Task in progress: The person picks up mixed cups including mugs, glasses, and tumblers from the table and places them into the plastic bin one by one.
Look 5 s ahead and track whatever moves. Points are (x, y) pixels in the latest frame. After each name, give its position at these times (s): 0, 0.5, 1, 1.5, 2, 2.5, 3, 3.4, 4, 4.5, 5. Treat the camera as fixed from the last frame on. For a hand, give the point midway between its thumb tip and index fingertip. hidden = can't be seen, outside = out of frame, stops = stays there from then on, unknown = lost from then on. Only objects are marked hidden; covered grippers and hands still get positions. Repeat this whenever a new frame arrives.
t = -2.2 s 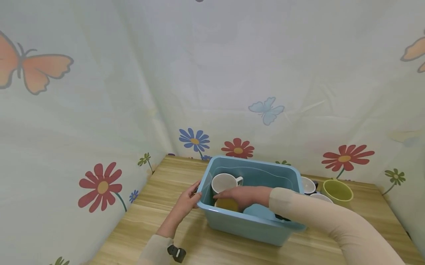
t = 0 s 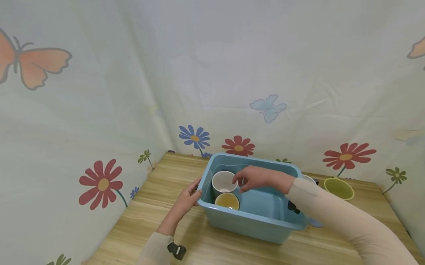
right hand: (231, 187) (238, 181) (245, 179) (255, 175) (270, 176) (282, 178) (296, 176) (311, 176) (324, 179) (333, 182) (337, 182)

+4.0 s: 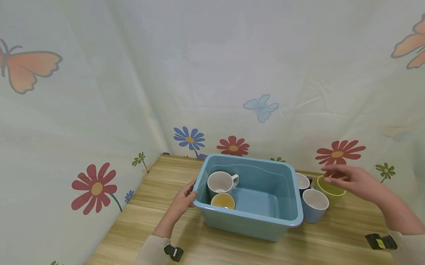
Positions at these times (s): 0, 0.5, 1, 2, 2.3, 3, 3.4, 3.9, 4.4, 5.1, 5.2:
right hand: (316, 176) (325, 179) (329, 179) (330, 178) (329, 177) (331, 178) stops

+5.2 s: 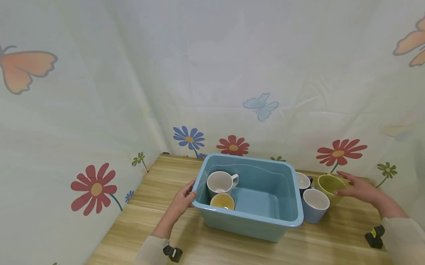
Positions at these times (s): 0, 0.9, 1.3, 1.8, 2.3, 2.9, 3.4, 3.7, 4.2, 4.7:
right hand: (329, 180) (322, 183) (318, 184) (322, 183) (320, 184) (320, 184) (321, 185) (322, 185) (328, 184) (333, 182)

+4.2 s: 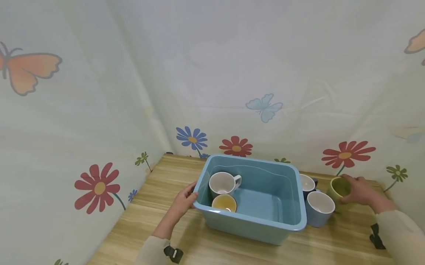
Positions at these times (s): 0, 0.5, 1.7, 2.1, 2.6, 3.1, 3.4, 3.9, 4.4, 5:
green mug: (339, 191) (344, 191) hidden (352, 178) (355, 176) (356, 172) (355, 169) (349, 165) (335, 164) (313, 165)

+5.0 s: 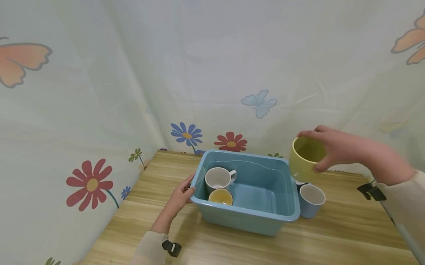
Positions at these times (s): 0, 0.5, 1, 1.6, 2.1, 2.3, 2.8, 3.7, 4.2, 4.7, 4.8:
green mug: (307, 159) (293, 160) (283, 164) (268, 167) (257, 173) (255, 174) (250, 179) (246, 191) (246, 194) stops
right hand: (299, 153) (284, 153) (274, 159) (260, 163) (250, 169) (248, 171) (243, 177) (239, 187) (238, 191) (237, 193) (237, 194)

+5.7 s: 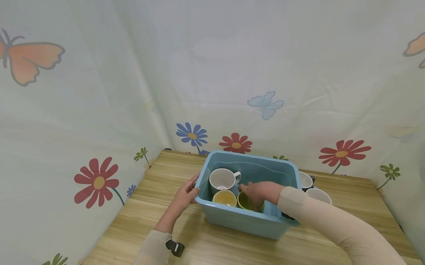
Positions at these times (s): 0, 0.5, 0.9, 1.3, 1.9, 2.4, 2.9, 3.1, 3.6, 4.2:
right hand: (242, 200) (242, 201) (244, 202) (244, 203) (244, 199) (247, 195) (250, 190) (251, 186) (253, 178) (260, 174)

